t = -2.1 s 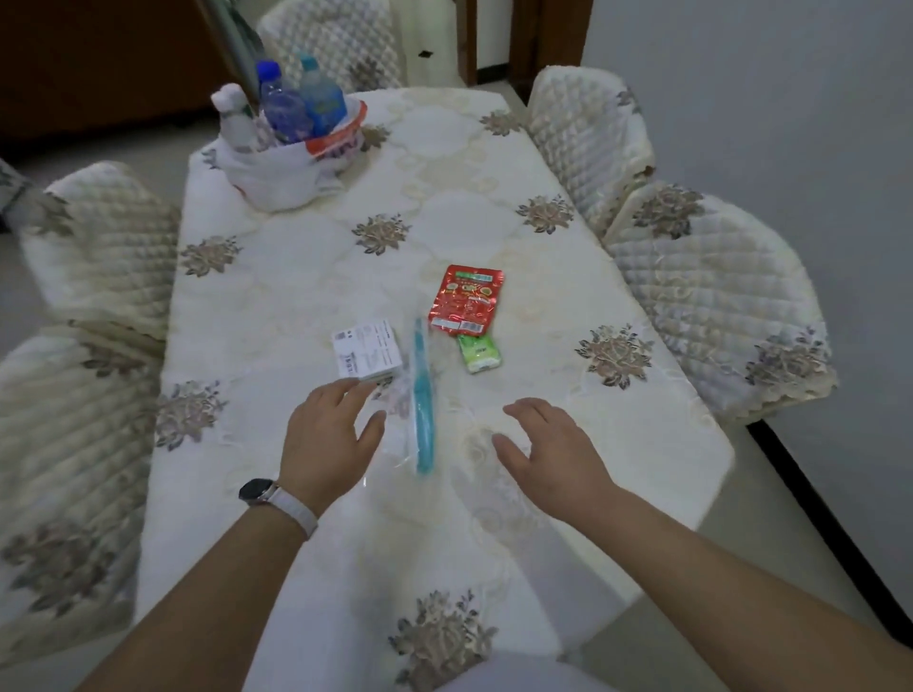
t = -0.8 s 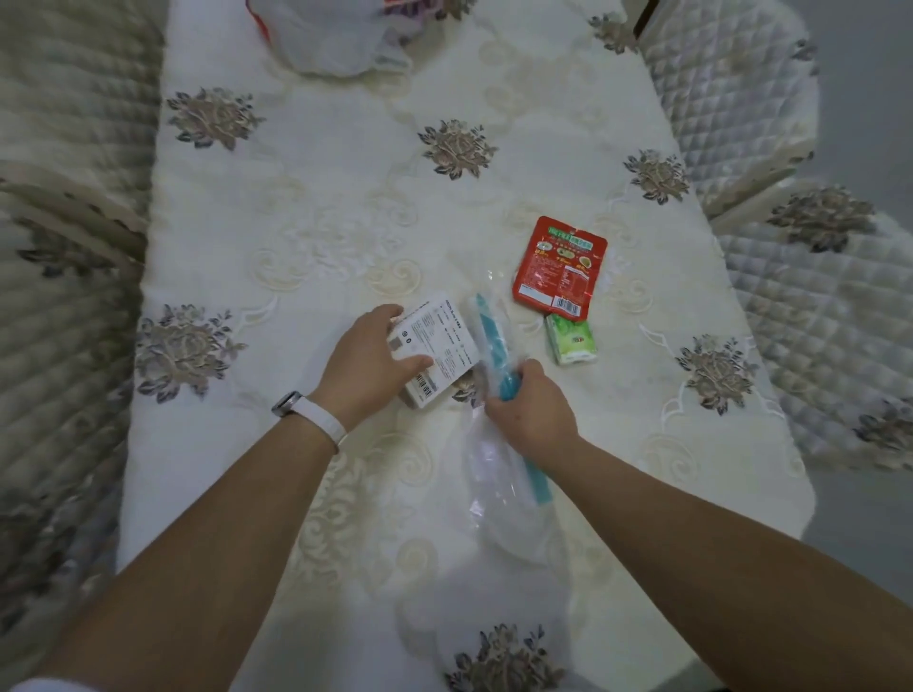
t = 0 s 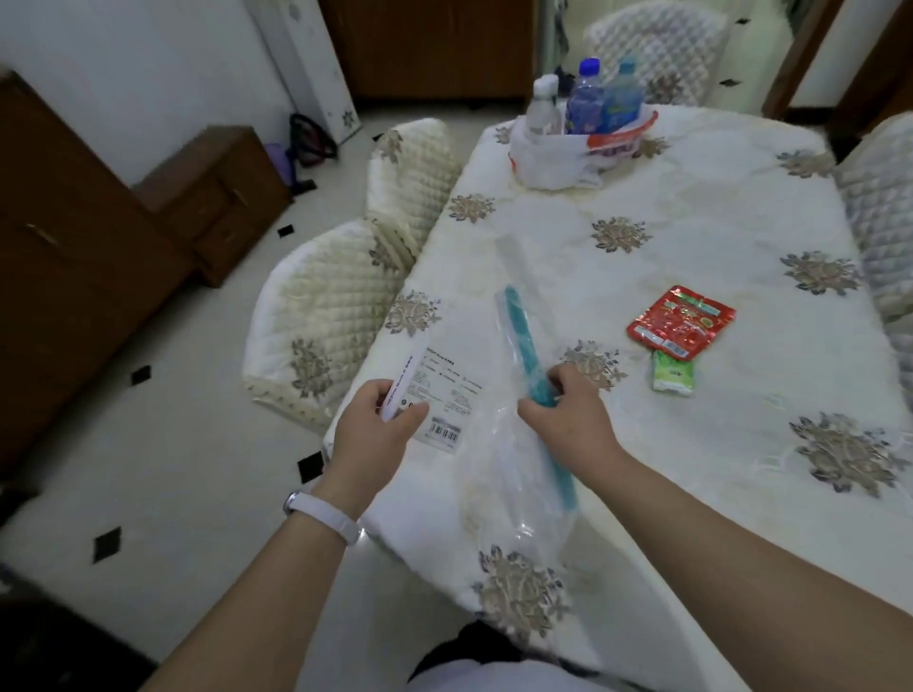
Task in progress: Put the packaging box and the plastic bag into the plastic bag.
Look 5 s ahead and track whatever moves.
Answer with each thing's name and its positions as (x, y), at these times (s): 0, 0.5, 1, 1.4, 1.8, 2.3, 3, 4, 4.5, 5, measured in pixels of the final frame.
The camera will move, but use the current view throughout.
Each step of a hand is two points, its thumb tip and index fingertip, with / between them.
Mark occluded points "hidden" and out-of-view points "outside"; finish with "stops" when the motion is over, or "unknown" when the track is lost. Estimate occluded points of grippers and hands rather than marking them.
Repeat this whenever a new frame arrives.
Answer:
small white box with barcode: (434, 399) (226, 439) outside outside outside (45, 213) (152, 136) (334, 56) (397, 29) (467, 51)
clear plastic bag with teal strip: (539, 395) (342, 395) (78, 380) (49, 343) (56, 259) (105, 194) (183, 129) (348, 55) (390, 10) (473, 34)
left hand: (423, 404)/(411, 395) (229, 451)/(216, 441) outside outside outside (52, 225)/(44, 219) (154, 144)/(154, 138) (332, 59)/(334, 54) (394, 31)/(398, 27) (464, 49)/(469, 45)
right hand: (521, 400)/(537, 386) (336, 408)/(350, 389) (82, 391)/(96, 371) (59, 355)/(68, 342) (59, 269)/(66, 258) (118, 210)/(120, 199) (201, 147)/(207, 143) (359, 74)/(362, 71) (399, 29)/(409, 22) (476, 52)/(484, 52)

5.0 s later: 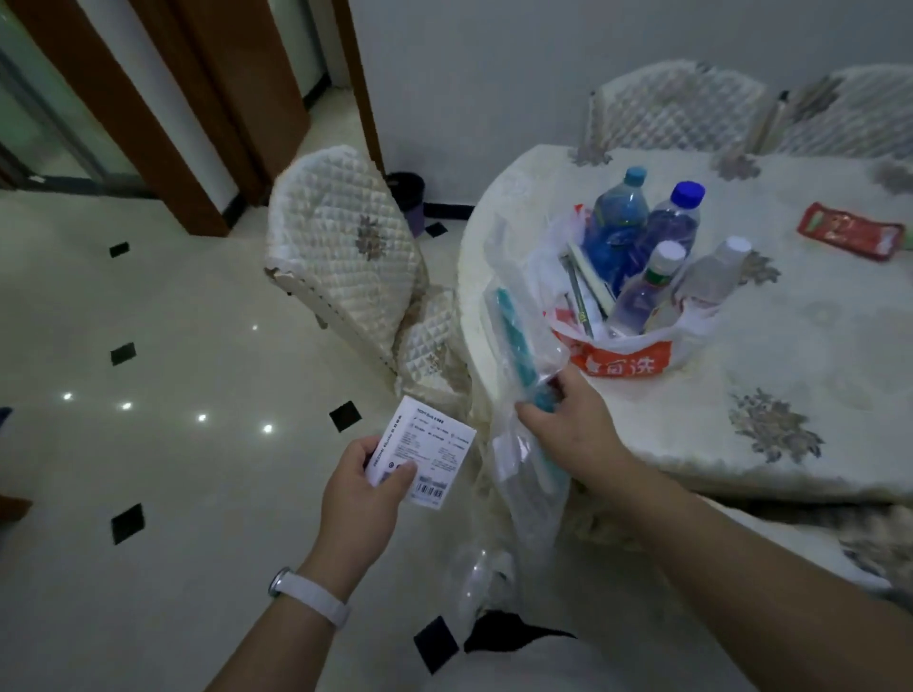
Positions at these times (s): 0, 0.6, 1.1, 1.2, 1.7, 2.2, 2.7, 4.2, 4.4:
small white box with barcode: (421, 452) (548, 271) (606, 257) (603, 259) (603, 283) (588, 284) stops
clear plastic bag with teal strip: (531, 385) (694, 245) (765, 239) (766, 244) (726, 280) (718, 276) (795, 262) (690, 278) (682, 293)
white and red plastic shopping bag: (621, 321) (621, 321) (621, 321) (621, 321) (621, 321) (564, 299) (569, 307) (581, 278) (575, 270)
left hand: (405, 464)/(396, 449) (539, 265)/(534, 255) (591, 238)/(593, 226) (592, 239)/(594, 226) (591, 258)/(614, 239) (554, 308)/(571, 305) (601, 345)/(591, 352) (603, 348)/(608, 357) (604, 349)/(613, 353)
right hand: (515, 402)/(531, 379) (669, 255)/(697, 239) (728, 246)/(755, 249) (728, 249)/(750, 257) (691, 283)/(708, 298) (683, 279)/(699, 289) (743, 256)/(773, 269) (663, 323)/(699, 317) (675, 348)/(716, 345)

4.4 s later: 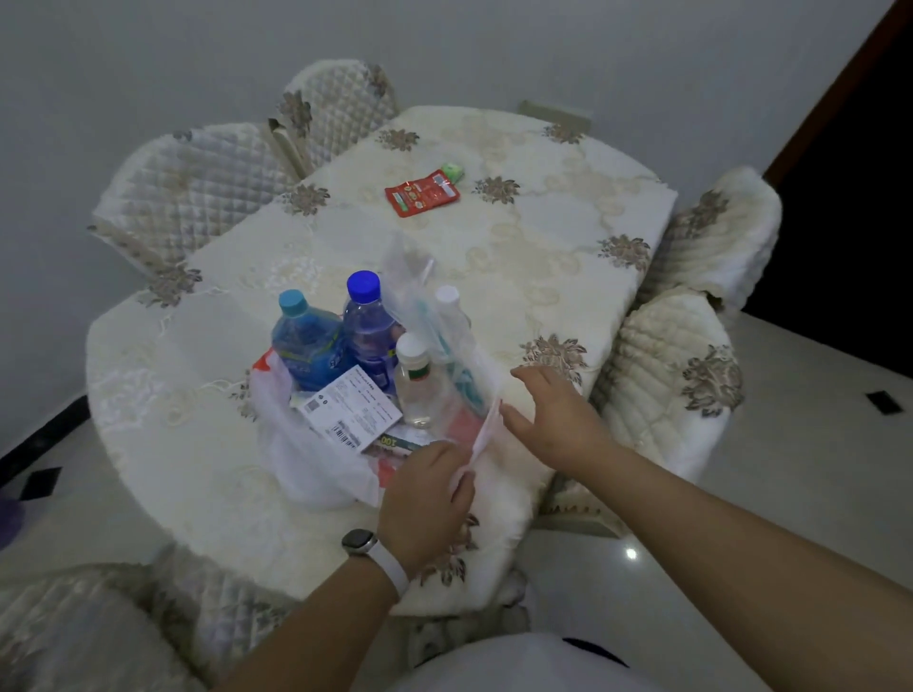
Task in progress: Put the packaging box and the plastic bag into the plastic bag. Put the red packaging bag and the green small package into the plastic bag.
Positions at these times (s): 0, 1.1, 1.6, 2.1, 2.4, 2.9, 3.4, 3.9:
white and red plastic shopping bag: (368, 445) (402, 409) stops
left hand: (469, 470)/(470, 458) (892, 459)/(882, 422) outside outside outside outside (832, 79)/(818, 72) (729, 37)/(717, 30)
right hand: (505, 407)/(514, 371) outside outside outside outside outside (861, 80)/(850, 77) (757, 27)/(745, 26)

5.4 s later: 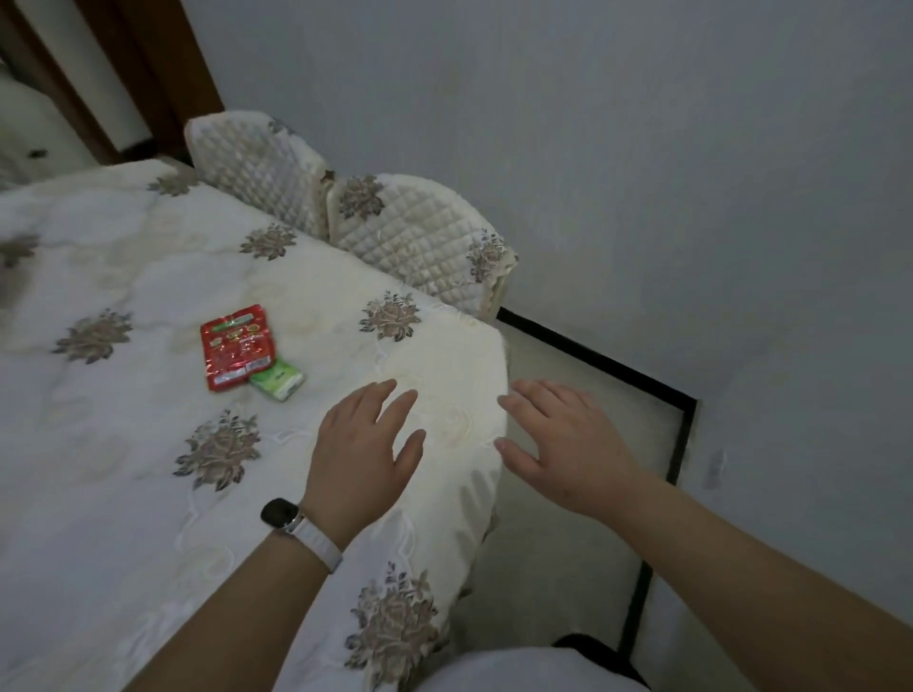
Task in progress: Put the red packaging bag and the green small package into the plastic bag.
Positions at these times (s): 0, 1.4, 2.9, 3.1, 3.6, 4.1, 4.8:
red snack packet: (237, 347) (237, 347) (250, 358) (262, 370) (296, 361) (288, 408) outside
small green packet: (278, 378) (278, 378) (315, 348) (333, 353) (362, 325) (340, 333) outside
left hand: (415, 432)/(405, 399) (243, 406)/(224, 395) (236, 379)/(221, 377) (258, 387)/(256, 385) (300, 374)/(292, 370) (306, 426)/(274, 425) outside
right hand: (502, 440)/(508, 406) (304, 375)/(307, 361) (323, 359)/(328, 353) (342, 364)/(347, 359) (369, 337)/(375, 330) (350, 346)/(351, 339) outside

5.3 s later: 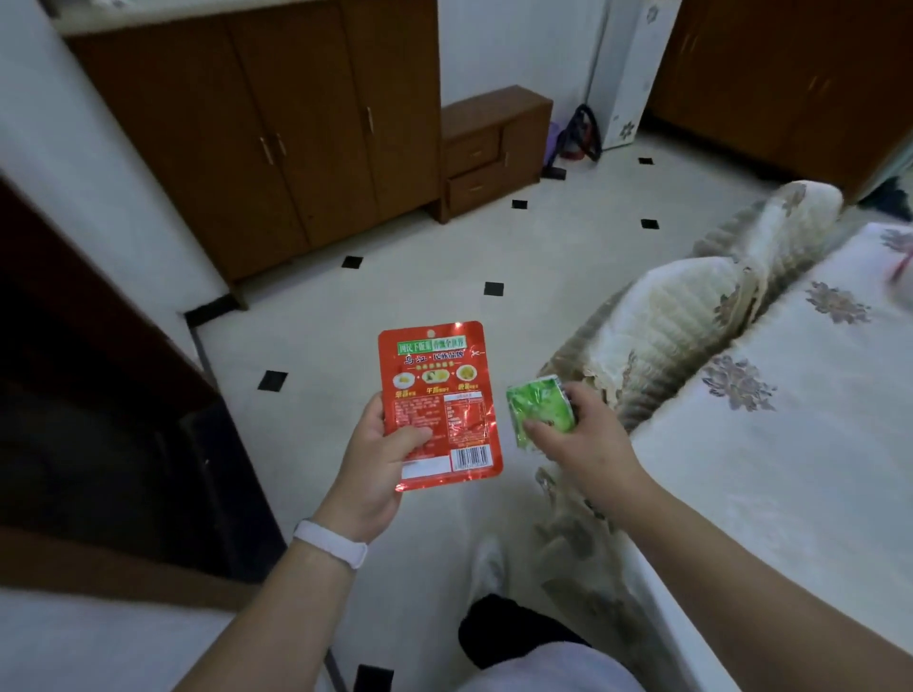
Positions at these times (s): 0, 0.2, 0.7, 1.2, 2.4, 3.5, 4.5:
red snack packet: (439, 405) (399, 316) (378, 145) (350, 85) (608, 23) outside outside
small green packet: (539, 410) (487, 346) (449, 203) (421, 147) (640, 102) (778, 79) outside
left hand: (431, 426)/(424, 392) (397, 359)/(390, 329) (377, 209)/(373, 191) (369, 146)/(371, 132) (597, 81)/(605, 71) (750, 56)/(763, 50) outside
right hand: (527, 420)/(537, 401) (477, 357)/(486, 342) (443, 215)/(450, 199) (422, 158)/(425, 144) (635, 110)/(645, 98) (772, 80)/(784, 72) outside

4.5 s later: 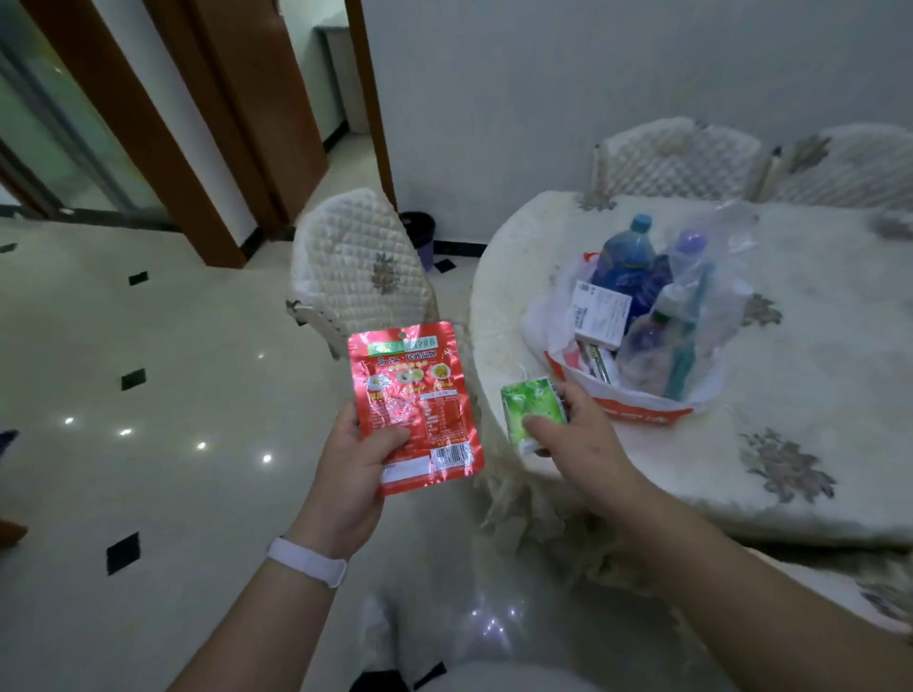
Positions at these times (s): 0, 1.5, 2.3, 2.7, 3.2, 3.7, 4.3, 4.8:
red snack packet: (415, 405) (585, 214) (570, 197) (565, 201) (565, 201) hidden hidden hidden
small green packet: (532, 412) (618, 345) (609, 359) (592, 375) (615, 345) (615, 345) hidden hidden
white and red plastic shopping bag: (628, 357) (628, 357) (573, 350) (570, 354) (577, 338) (580, 337) (582, 348) (581, 345)
left hand: (407, 433)/(400, 395) (576, 294)/(579, 277) (556, 333)/(563, 332) (550, 332)/(549, 341) (560, 276)/(553, 275) (555, 224)/(557, 233) (571, 228)/(572, 234) (575, 231)/(579, 234)
right hand: (525, 419)/(527, 397) (606, 337)/(626, 334) (588, 359)/(596, 375) (564, 402)/(582, 392) (606, 368)/(605, 371) (622, 369)/(620, 378) (636, 431)/(639, 424) (639, 403)/(635, 388)

